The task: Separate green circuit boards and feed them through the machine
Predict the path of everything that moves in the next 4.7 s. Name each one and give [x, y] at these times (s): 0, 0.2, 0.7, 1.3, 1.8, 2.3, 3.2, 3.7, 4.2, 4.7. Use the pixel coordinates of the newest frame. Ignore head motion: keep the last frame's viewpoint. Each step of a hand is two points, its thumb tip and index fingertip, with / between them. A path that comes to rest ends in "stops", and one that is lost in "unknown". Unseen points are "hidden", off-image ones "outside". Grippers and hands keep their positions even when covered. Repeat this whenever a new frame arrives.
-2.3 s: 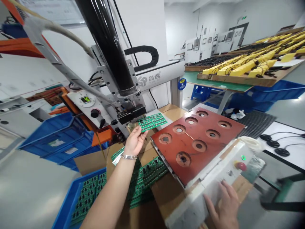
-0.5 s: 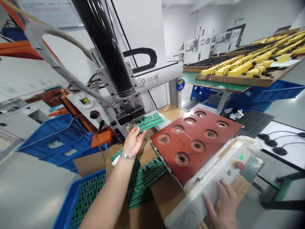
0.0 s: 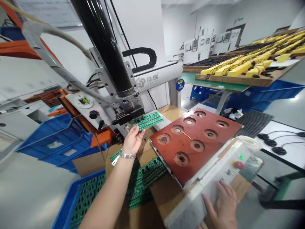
green circuit board panel: [149, 120] [149, 120] [149, 120] [150, 120] [149, 121] [141, 130] [143, 126] [142, 126] [142, 125] [142, 124]
left hand: [138, 127]/[137, 126] [138, 125]/[138, 125] [137, 126]/[137, 126] [139, 125]/[138, 124] [136, 126]/[137, 125] [129, 137]/[129, 135] [131, 133]/[130, 132] stops

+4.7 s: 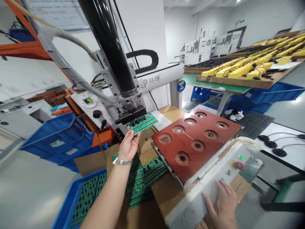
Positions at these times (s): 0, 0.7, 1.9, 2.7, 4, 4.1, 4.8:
green circuit board panel: [143, 123] [143, 124] [142, 128] [141, 127] [139, 128] [139, 128] [131, 144]
left hand: [132, 132]/[131, 131] [132, 132]/[131, 132] [130, 136]/[128, 134] [129, 136]/[128, 134] [128, 136]/[127, 134] [128, 135]/[127, 134] [115, 157]/[115, 156]

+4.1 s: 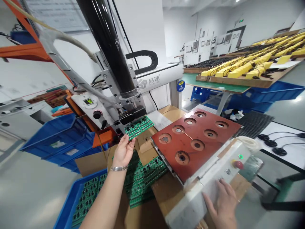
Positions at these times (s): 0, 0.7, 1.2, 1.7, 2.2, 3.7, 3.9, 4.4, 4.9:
green circuit board panel: [139, 128] [132, 144] outside outside stops
green circuit board panel: [142, 195] [142, 195] [142, 195] [142, 195] [139, 202] [155, 122] stops
left hand: [128, 135]/[127, 134] [116, 157]/[116, 156] outside [129, 203]/[129, 200] [126, 206]/[127, 203] [144, 127]/[143, 125] stops

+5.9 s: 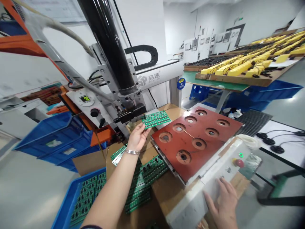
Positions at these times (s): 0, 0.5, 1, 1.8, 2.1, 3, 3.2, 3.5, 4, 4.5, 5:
left hand: [143, 123]/[144, 122] [143, 122]/[144, 120] [143, 121]/[143, 119] [144, 124]/[143, 123] [141, 127]/[140, 126] [142, 128]/[141, 125] [141, 129]/[141, 126] [140, 128]/[139, 126] [141, 127]/[141, 125] stops

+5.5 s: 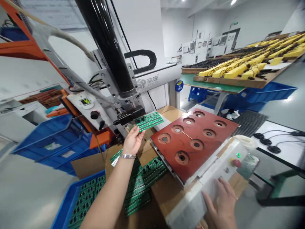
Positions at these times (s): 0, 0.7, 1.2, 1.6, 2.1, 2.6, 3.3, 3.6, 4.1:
green circuit board panel: [149, 121] [146, 126] [144, 125] [144, 126] [142, 125] [142, 124] [143, 124] [142, 124] [141, 128]
left hand: [138, 128]/[137, 126] [135, 134]/[133, 132] [132, 134]/[131, 132] [132, 135]/[131, 133] [131, 133]/[129, 132] [129, 131]/[129, 129] [131, 131]/[130, 130] [129, 132]/[129, 130] [129, 135]/[128, 133]

